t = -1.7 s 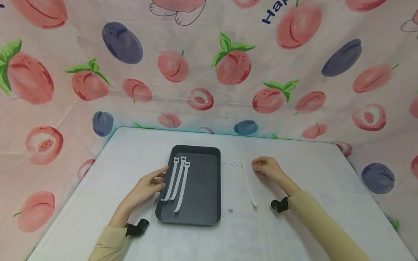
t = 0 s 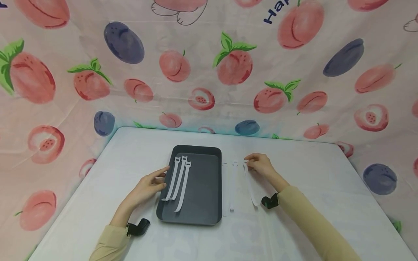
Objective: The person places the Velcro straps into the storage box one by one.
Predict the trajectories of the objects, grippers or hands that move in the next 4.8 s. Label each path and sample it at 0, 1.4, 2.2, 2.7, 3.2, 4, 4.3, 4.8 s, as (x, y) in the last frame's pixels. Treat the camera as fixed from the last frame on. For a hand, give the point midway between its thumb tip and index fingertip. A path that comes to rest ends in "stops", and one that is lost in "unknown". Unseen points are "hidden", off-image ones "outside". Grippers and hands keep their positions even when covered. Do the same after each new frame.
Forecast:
right hand: (247, 161) (250, 161) (254, 162) (257, 159) (258, 159) (260, 156) (261, 154) (259, 151)

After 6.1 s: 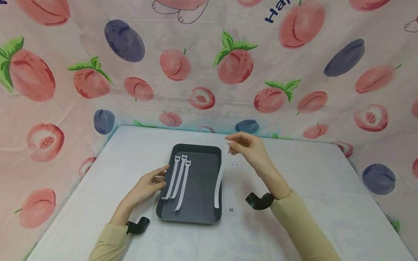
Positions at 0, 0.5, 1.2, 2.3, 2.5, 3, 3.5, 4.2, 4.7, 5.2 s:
white Velcro strap: (220, 175) (210, 171) (200, 174) (192, 174) stops
right hand: (229, 141) (218, 139) (208, 143) (199, 148) (199, 149) (198, 151) (197, 153) (199, 150) (201, 147) (204, 152)

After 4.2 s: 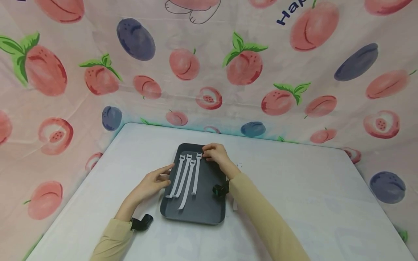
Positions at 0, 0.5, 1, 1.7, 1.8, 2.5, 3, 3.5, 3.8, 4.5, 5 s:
right hand: (204, 150) (207, 147) (210, 152) (220, 162) (223, 163) (234, 161) (239, 160) (245, 159) stops

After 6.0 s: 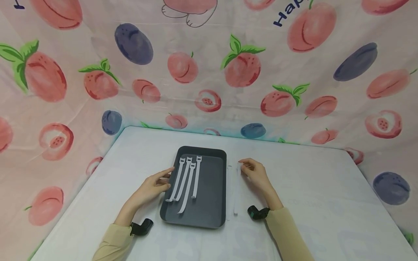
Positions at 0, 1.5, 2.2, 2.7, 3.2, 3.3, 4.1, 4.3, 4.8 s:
right hand: (241, 164) (241, 160) (242, 159) (243, 158) (243, 157) (243, 157) (243, 156) (243, 155) (239, 152)

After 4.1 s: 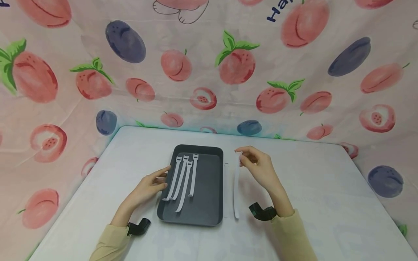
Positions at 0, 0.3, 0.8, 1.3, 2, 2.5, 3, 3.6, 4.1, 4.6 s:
white Velcro strap: (236, 186) (235, 184) (230, 184) (215, 185) (201, 183) (199, 184) (198, 188) stops
right hand: (238, 153) (238, 152) (234, 150) (218, 149) (206, 150) (205, 153) (202, 158) (203, 163) stops

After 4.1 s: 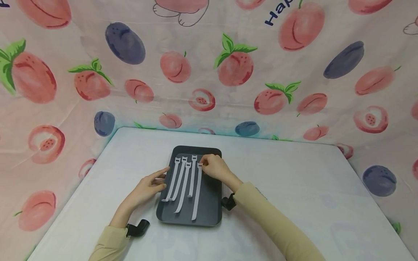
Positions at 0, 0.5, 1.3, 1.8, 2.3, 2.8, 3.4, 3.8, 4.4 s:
right hand: (202, 165) (203, 164) (205, 162) (206, 164) (216, 166) (226, 166) (232, 165) (234, 163) (231, 160)

